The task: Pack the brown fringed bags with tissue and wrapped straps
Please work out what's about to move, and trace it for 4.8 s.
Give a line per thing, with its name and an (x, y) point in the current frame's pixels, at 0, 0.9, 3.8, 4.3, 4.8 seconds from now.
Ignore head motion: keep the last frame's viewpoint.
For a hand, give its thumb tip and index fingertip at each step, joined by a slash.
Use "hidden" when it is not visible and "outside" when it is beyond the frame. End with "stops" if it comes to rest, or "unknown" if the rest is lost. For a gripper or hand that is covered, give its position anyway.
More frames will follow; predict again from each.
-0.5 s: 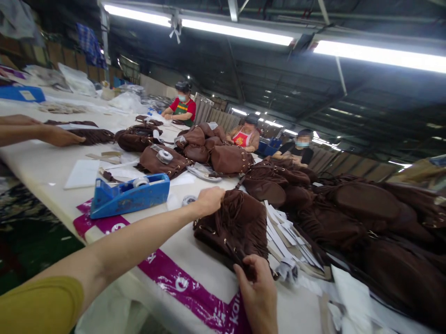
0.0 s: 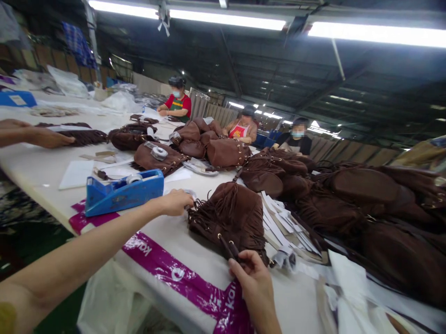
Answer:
left hand: (185, 206)/(195, 210) (217, 271)/(219, 268) (210, 255)/(210, 255) (210, 256)/(210, 254) (217, 246)/(216, 247)
right hand: (232, 261)/(239, 261) (230, 254)/(220, 234) unknown

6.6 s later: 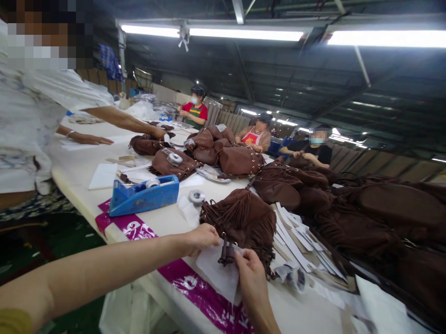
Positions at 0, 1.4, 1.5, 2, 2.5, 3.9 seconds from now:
white tissue sheet: (219, 269) (215, 270) (211, 268) (211, 262) (205, 261) (199, 262)
left hand: (224, 245)/(219, 243) (217, 262)/(221, 250) (216, 262)/(220, 251) (222, 262)/(222, 250) (213, 258)/(215, 252) (208, 256)/(202, 248)
right hand: (234, 249)/(237, 258) (228, 257)/(224, 262) (232, 255)/(222, 259) (219, 255)/(219, 255) (214, 258)/(211, 253) (209, 251)/(214, 230)

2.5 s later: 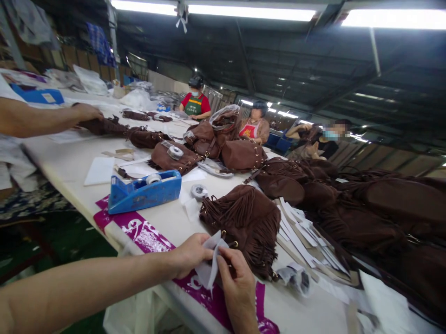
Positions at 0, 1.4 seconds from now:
left hand: (221, 260)/(221, 251) (215, 256)/(208, 247)
right hand: (221, 258)/(217, 253) (215, 251)/(220, 228)

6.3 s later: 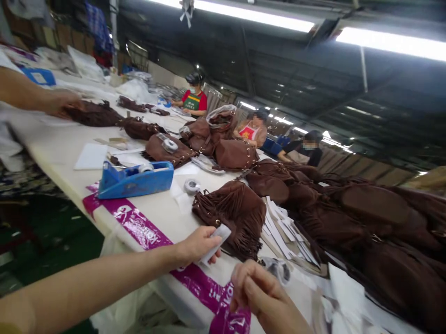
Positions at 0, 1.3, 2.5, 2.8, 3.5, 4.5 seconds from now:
white tissue sheet: (216, 241) (214, 241) (213, 240) (214, 239) (213, 250) (216, 257)
left hand: (225, 241)/(220, 245) (220, 235)/(218, 245) (219, 228)/(215, 247) (221, 230)/(214, 242) (224, 238)/(221, 246) (225, 235)/(224, 249)
right hand: (241, 271)/(237, 288) (220, 235)/(227, 255) (219, 233)/(223, 248) (219, 241)/(226, 255) (211, 245)/(215, 244) (226, 243)/(225, 249)

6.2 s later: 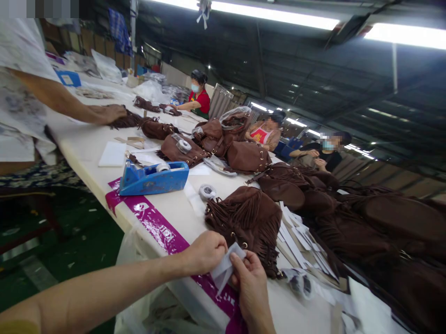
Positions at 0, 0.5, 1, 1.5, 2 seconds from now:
white tissue sheet: (228, 266) (232, 271) (234, 272) (235, 273) (229, 269)
left hand: (227, 252)/(227, 259) (229, 240)/(228, 259) (250, 260)/(243, 263) (241, 261)/(244, 267) (242, 267)/(241, 268)
right hand: (234, 252)/(238, 255) (249, 252)/(240, 259) (248, 267)/(240, 260) (242, 270)/(238, 270) (246, 268)/(242, 269)

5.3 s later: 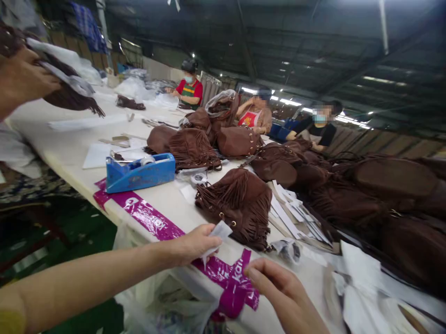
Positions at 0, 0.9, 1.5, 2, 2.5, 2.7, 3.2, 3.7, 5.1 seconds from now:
white tissue sheet: (216, 238) (207, 236) (208, 249) (206, 254) (220, 241) (220, 241) (217, 239) (232, 236) (232, 236)
left hand: (225, 247)/(221, 242) (224, 237)/(223, 241) (228, 242)/(231, 242) (220, 243)/(221, 249) (217, 221)/(221, 222) (218, 219)/(224, 219) (211, 221)/(223, 222) (218, 207)/(222, 215) (210, 210)/(211, 213)
right hand: (254, 275)/(256, 292) (222, 248)/(228, 245) (219, 252)/(221, 251) (225, 242)/(221, 248) (251, 248)/(249, 235) (248, 238)/(241, 224) (234, 229)/(233, 247) (255, 240)/(246, 235) (256, 240)/(258, 250)

